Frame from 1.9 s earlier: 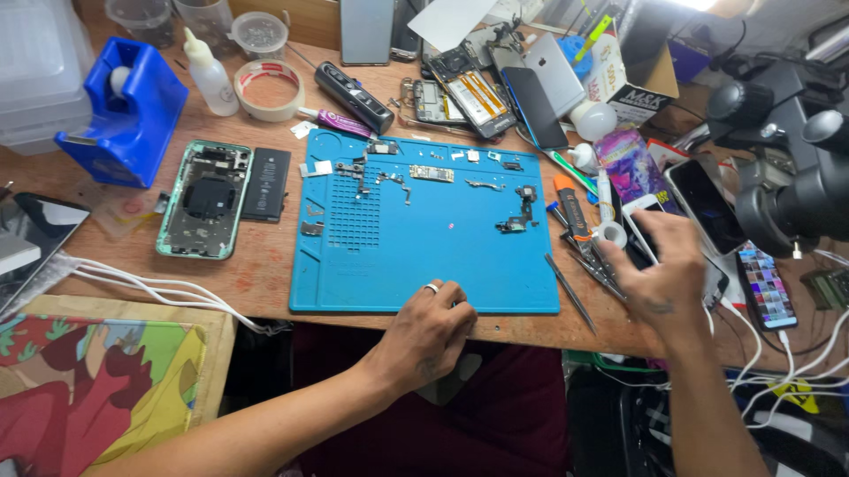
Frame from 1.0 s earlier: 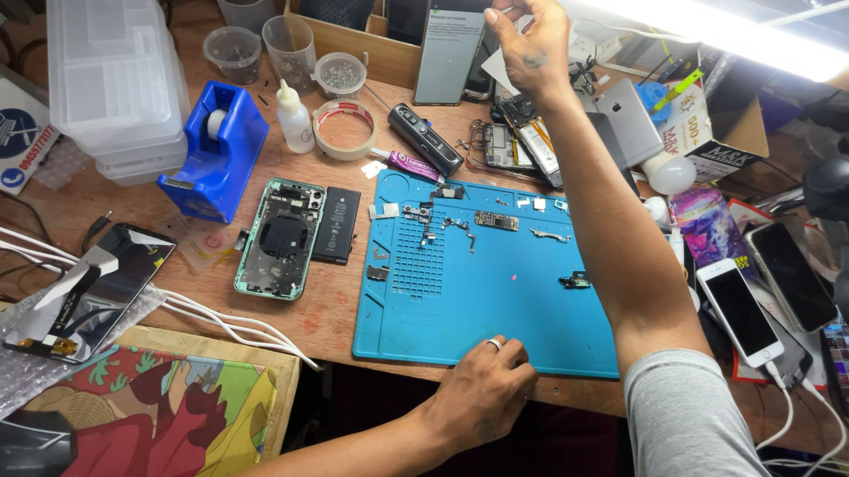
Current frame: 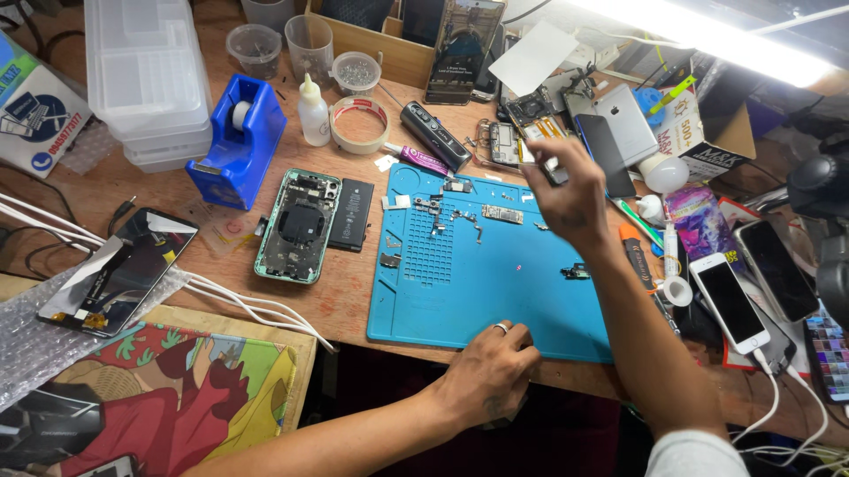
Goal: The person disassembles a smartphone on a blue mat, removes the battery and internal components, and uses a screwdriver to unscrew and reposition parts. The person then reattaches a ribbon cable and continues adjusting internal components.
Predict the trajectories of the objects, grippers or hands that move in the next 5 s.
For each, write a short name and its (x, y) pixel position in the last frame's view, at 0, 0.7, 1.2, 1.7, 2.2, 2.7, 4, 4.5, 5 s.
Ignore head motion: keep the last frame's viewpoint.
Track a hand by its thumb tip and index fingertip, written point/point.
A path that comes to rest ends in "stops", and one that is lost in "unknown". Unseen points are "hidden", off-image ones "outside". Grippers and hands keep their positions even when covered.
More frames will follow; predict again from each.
mint green phone housing: (299, 225) (299, 225) (299, 225) (299, 225) (299, 225) (310, 225) (514, 316) (502, 309) (508, 316)
left hand: (520, 374)/(527, 364) (523, 375)/(526, 372) (519, 377)/(522, 376) (405, 196)/(411, 188) (291, 194)/(279, 194) (278, 196)/(273, 198) (479, 302)/(460, 246) (484, 320)/(457, 274) (477, 328)/(447, 299)
right hand: (526, 167)/(531, 145) (657, 271)/(668, 262) (590, 271)/(598, 263) (551, 277)/(555, 268) (566, 321)/(572, 312) (572, 316)/(575, 306) (569, 336)/(570, 312) (511, 373)/(539, 295) (537, 368)/(548, 290)

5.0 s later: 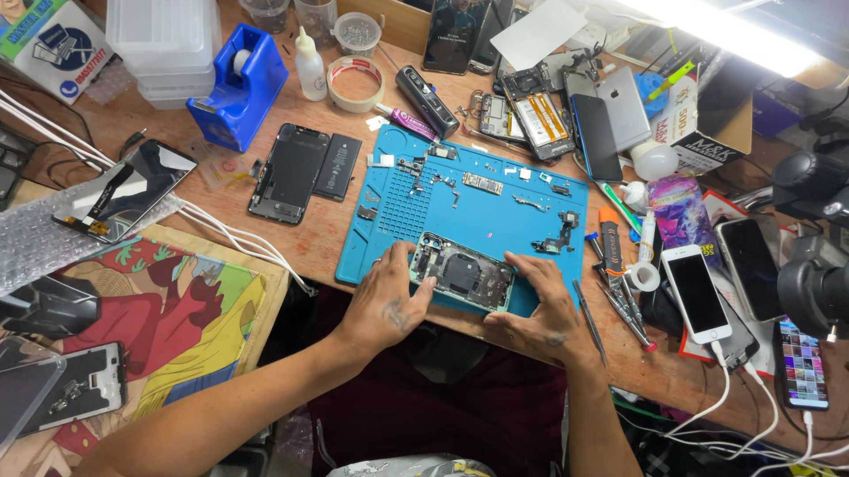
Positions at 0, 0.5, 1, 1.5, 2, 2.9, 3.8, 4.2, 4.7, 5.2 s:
mint green phone housing: (462, 273) (466, 275) (465, 274) (462, 270) (459, 267) (455, 247) (458, 248) (457, 247) (454, 245) (451, 240)
black ribbon cable assembly: (560, 237) (560, 237) (560, 237) (560, 237) (560, 237) (560, 237) (560, 237) (562, 238) (561, 244) (524, 260)
left hand: (431, 280)/(409, 252) (427, 295)/(410, 260) (435, 294)/(421, 234) (432, 301)/(424, 230) (417, 281)/(417, 224) (445, 257)/(411, 198) (444, 262)/(432, 227) (443, 264)/(433, 229) (442, 265)/(432, 226) (441, 259)/(428, 213)
right hand: (485, 326)/(507, 255) (491, 314)/(509, 255) (505, 304)/(511, 256) (515, 284)/(520, 264) (528, 269)/(530, 257) (492, 270)/(496, 269) (582, 239)/(586, 231) (573, 221)/(574, 208) (580, 234)/(583, 228) (549, 248)/(551, 244)

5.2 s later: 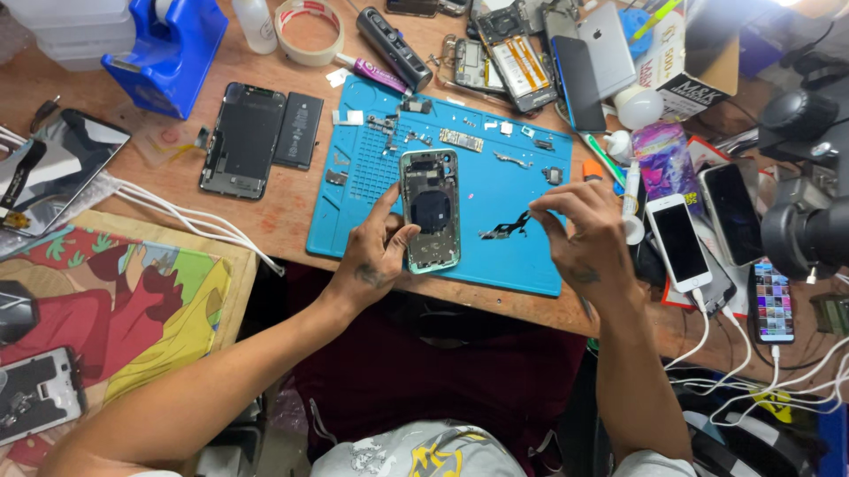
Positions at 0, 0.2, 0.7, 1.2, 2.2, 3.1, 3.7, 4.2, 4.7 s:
black ribbon cable assembly: (508, 227) (464, 243) (435, 248) (435, 248) (433, 248) stops
right hand: (534, 213)/(536, 208) (489, 228)/(490, 221) (456, 234)/(455, 232) (456, 235)/(456, 232) (451, 236)/(452, 232) (439, 272)/(437, 257) (441, 264)/(436, 255) (444, 277)/(432, 263) (443, 278)/(431, 262)

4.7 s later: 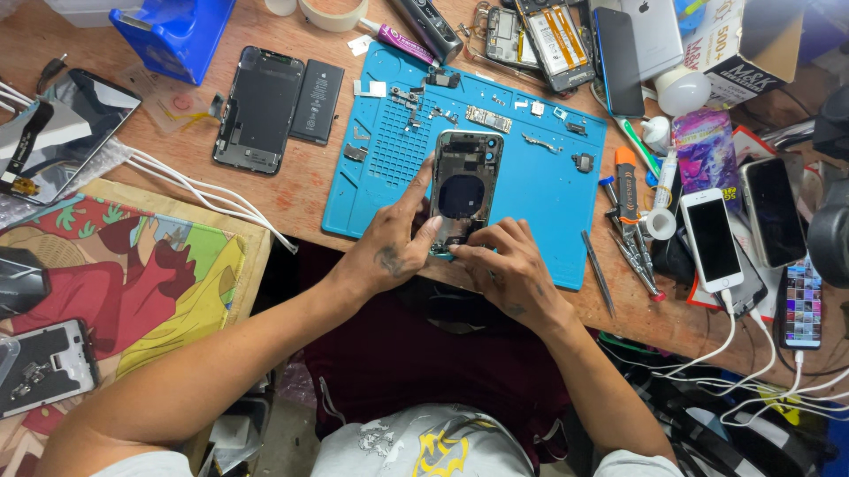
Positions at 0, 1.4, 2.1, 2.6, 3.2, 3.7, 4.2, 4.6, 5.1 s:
red-capped precision screwdriver: (635, 265) (635, 265) (635, 265) (635, 265) (640, 263) (652, 269) (597, 260) (556, 230) (502, 232)
left hand: (437, 221)/(427, 147) (434, 255)/(441, 158) (432, 249)/(439, 162) (438, 251)/(440, 160) (446, 252)/(445, 161) (442, 249)/(445, 157) stops
right hand: (463, 266)/(453, 249) (463, 257)/(456, 249) (466, 260)/(454, 250) (651, 249)/(659, 234) (658, 295)/(670, 283) (665, 289)/(676, 285) (599, 264)/(610, 253) (540, 234)/(572, 194) (483, 241)/(519, 197)

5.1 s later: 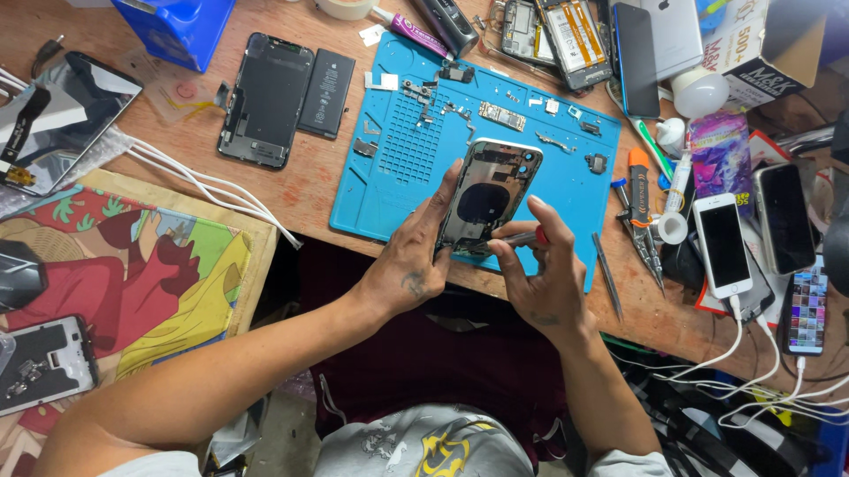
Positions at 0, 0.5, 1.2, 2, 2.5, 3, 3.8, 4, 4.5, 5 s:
red-capped precision screwdriver: (513, 240) (503, 232) (487, 230) (479, 225) (476, 226) (475, 224) (473, 225) (475, 224) stops
right hand: (493, 247)/(532, 204) (484, 239)/(518, 192) (476, 241)/(497, 183) (474, 238)/(477, 177) (465, 234)/(479, 170) (468, 224)/(476, 166) (467, 224)/(475, 171) (467, 219)/(480, 166) (468, 225)/(485, 170) (463, 237)/(486, 172)

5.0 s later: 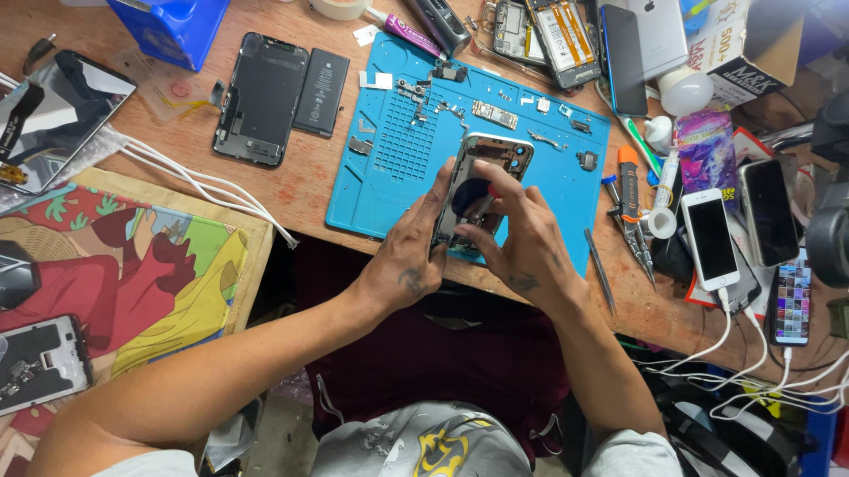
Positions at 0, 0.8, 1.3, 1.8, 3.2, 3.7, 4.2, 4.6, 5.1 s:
red-capped precision screwdriver: (478, 217) (505, 213) (503, 215) (502, 213) (498, 212) (500, 212) (553, 204) (560, 214) (540, 210)
right hand: (458, 231)/(481, 165) (480, 227)/(519, 167) (477, 227)/(512, 167) (474, 225)/(509, 161) (480, 217)/(500, 163) (470, 222)/(498, 173) (538, 194)/(578, 145) (534, 205)/(541, 183) (507, 199)/(507, 203)

